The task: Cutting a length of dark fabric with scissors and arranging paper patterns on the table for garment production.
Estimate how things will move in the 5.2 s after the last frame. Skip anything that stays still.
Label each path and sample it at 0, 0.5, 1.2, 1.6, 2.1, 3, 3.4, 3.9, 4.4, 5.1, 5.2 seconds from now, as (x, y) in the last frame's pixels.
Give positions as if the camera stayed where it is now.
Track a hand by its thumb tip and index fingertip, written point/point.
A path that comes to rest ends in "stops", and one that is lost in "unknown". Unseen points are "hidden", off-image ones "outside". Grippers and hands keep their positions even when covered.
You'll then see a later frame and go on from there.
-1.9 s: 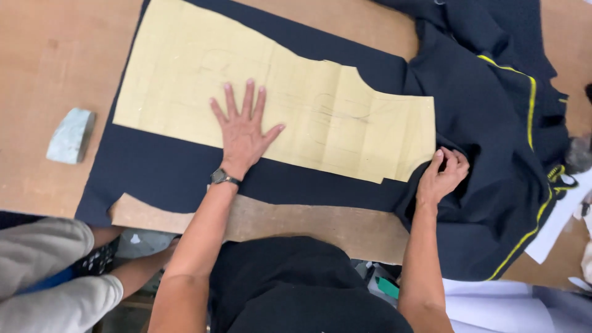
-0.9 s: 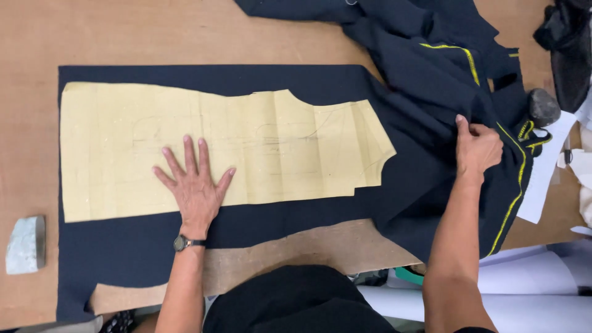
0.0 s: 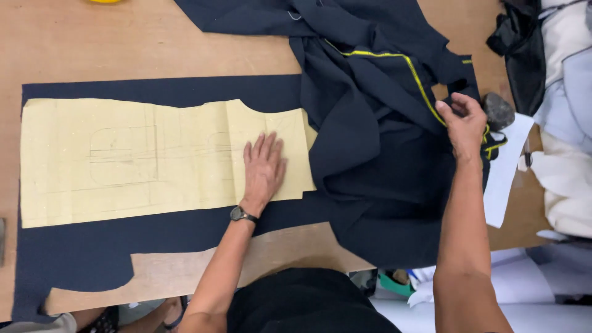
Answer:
dark navy fabric with yellow edging: (338, 148) (329, 144) (353, 144) (355, 146) (363, 148) (359, 136) stops
left hand: (283, 162)/(281, 142) (310, 168)/(296, 135) (309, 168)/(294, 134) (310, 171)/(295, 138) (308, 173)/(293, 140) (233, 190)/(214, 163) (89, 219)/(57, 204) (58, 204)/(41, 203) (57, 187)/(23, 184) (44, 187)/(20, 189) (32, 188)/(22, 191)
right hand: (435, 104)/(453, 94) (388, 86)/(405, 80) (435, 129)/(444, 119) (420, 132)/(426, 135) (491, 160)/(498, 161) (301, 181)/(313, 153) (295, 185)/(311, 154) (292, 184)/(310, 154) (316, 174)/(341, 161) (319, 166)/(333, 170) (321, 164)/(334, 170)

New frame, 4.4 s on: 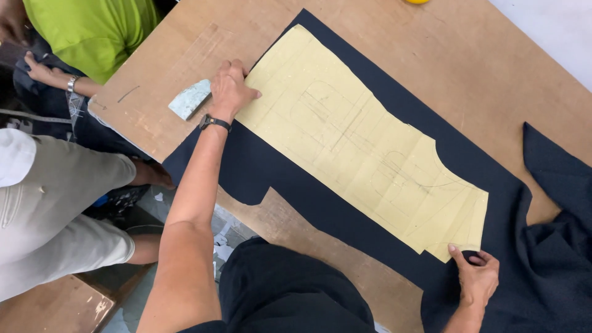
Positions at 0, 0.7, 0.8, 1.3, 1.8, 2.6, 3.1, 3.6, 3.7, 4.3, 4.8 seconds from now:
left hand: (260, 96)/(245, 77) (253, 90)/(241, 79) (246, 84)/(241, 82) (249, 83)/(240, 80) (248, 82)/(226, 73) (248, 82)/(238, 83) (249, 83)/(239, 85) (248, 83)/(240, 83) (249, 83)/(240, 83) (252, 79)/(244, 73) (352, 150)/(357, 119)
right hand: (451, 247)/(478, 254) (455, 242)/(462, 254) (456, 241)/(463, 255) (457, 243)/(466, 256) (457, 241)/(466, 254) (461, 243)/(472, 263) (461, 243)/(469, 259) (460, 245)/(467, 255) (460, 245)/(467, 255) (471, 244)/(489, 253) (390, 183)/(418, 170)

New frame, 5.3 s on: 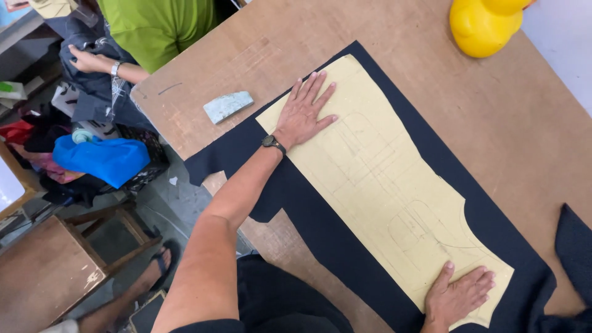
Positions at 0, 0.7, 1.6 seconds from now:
left hand: (337, 117)/(335, 83) (351, 91)/(361, 61) (332, 178)/(327, 145)
right hand: (451, 265)/(487, 270) (454, 264)/(489, 270) (453, 280)/(490, 287)

